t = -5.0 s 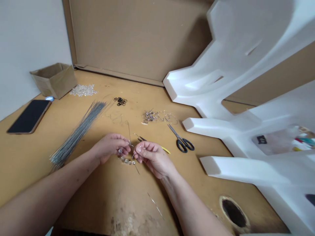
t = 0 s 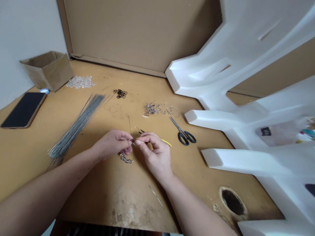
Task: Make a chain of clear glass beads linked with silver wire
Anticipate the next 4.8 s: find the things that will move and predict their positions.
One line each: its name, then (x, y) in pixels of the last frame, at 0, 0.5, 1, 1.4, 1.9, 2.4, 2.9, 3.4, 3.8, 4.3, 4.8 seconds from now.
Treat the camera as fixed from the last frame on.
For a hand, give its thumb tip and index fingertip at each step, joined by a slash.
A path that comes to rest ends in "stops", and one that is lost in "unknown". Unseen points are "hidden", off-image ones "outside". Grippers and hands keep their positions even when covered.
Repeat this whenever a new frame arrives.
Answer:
silver wire loop with clear glass beads: (127, 157) (127, 159) (129, 161) (130, 162) (131, 160) (129, 158) (128, 153) (126, 149) stops
yellow-handled needle-nose pliers: (154, 138) (154, 138) (154, 138) (154, 138) (154, 138) (155, 141) (155, 142) (147, 144) stops
left hand: (131, 143)/(134, 144) (131, 145)/(133, 147) (131, 146)/(133, 150) (133, 147)/(134, 150) (134, 148)/(133, 151) (132, 143)/(130, 145) (129, 140)/(128, 141) (128, 136)/(127, 138) (125, 133)/(126, 135) (127, 134)/(125, 137) (127, 136)/(126, 139)
right hand: (137, 139)/(137, 144) (138, 139)/(139, 145) (137, 139)/(138, 144) (135, 139)/(138, 144) (134, 136)/(138, 142) (156, 144)/(156, 140) (158, 145)/(160, 148) (151, 143)/(155, 148) (144, 148)/(152, 154) (145, 145)/(150, 150) (145, 146)/(149, 149)

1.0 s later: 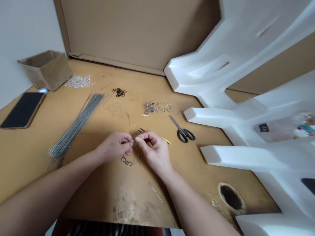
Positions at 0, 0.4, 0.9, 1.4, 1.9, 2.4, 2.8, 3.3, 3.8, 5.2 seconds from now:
silver wire loop with clear glass beads: (128, 159) (130, 160) (131, 158) (129, 156) (127, 152) (126, 147) (124, 146) (124, 146) (124, 147) (121, 153)
yellow-handled needle-nose pliers: (153, 137) (153, 137) (153, 137) (154, 139) (155, 140) (147, 142) (147, 143) (147, 142) (147, 143) (146, 146)
left hand: (131, 145)/(132, 148) (132, 145)/(134, 148) (134, 146)/(133, 149) (132, 141)/(130, 143) (129, 138)/(128, 139) (128, 135)/(127, 136) (125, 131)/(125, 134) (126, 132)/(125, 136) (127, 134)/(126, 137) (124, 141)/(125, 141)
right hand: (136, 137)/(137, 142) (135, 137)/(138, 142) (134, 134)/(138, 140) (156, 142)/(156, 137) (158, 143)/(160, 146) (151, 140)/(154, 146) (143, 145)/(152, 151) (145, 143)/(149, 148) (144, 144)/(148, 147) (155, 146)/(151, 151)

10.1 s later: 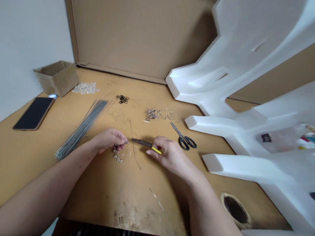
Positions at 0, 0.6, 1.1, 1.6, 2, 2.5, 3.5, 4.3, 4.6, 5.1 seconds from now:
silver wire loop with clear glass beads: (121, 154) (122, 153) (123, 153) (126, 153) (126, 154) (128, 151) (130, 153) (134, 155) stops
yellow-handled needle-nose pliers: (153, 147) (159, 139) (155, 142) stops
left hand: (127, 142)/(126, 143) (128, 141)/(126, 142) (130, 141)/(127, 141) (131, 143)/(130, 143) (131, 143)/(130, 143) (131, 138)/(129, 140) (135, 141)/(130, 141) (139, 144)/(133, 144) (139, 145)/(134, 144) (139, 147)/(134, 146)
right hand: (149, 148)/(156, 153) (152, 140)/(158, 145) (150, 146)/(155, 144) (139, 144)/(146, 157) (133, 154)/(138, 157) (139, 149)/(140, 153) (138, 145)/(140, 150) (138, 144)/(137, 146) (138, 145)/(136, 147) (137, 146)/(134, 148)

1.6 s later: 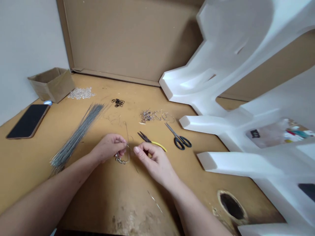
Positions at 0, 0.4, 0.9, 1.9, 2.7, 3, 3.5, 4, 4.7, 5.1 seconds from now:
silver wire loop with clear glass beads: (122, 156) (123, 157) (124, 154) (126, 155) (130, 157) (130, 158) (130, 158) (129, 161) (131, 166) (132, 169)
left hand: (126, 145)/(126, 145) (127, 145)/(126, 146) (127, 141)/(125, 142) (130, 143)/(125, 144) (134, 146)/(128, 146) (134, 147)/(130, 146) (134, 149)/(129, 148) (134, 151)/(128, 150) (137, 158)/(130, 156) (135, 156)/(128, 155)
right hand: (134, 146)/(141, 159) (129, 156)/(134, 159) (135, 151)/(136, 155) (133, 147)/(136, 152) (134, 147)/(132, 148) (133, 147)/(131, 149) (133, 148)/(130, 150) (142, 138)/(139, 149) (138, 146)/(139, 156) (139, 156)/(138, 156)

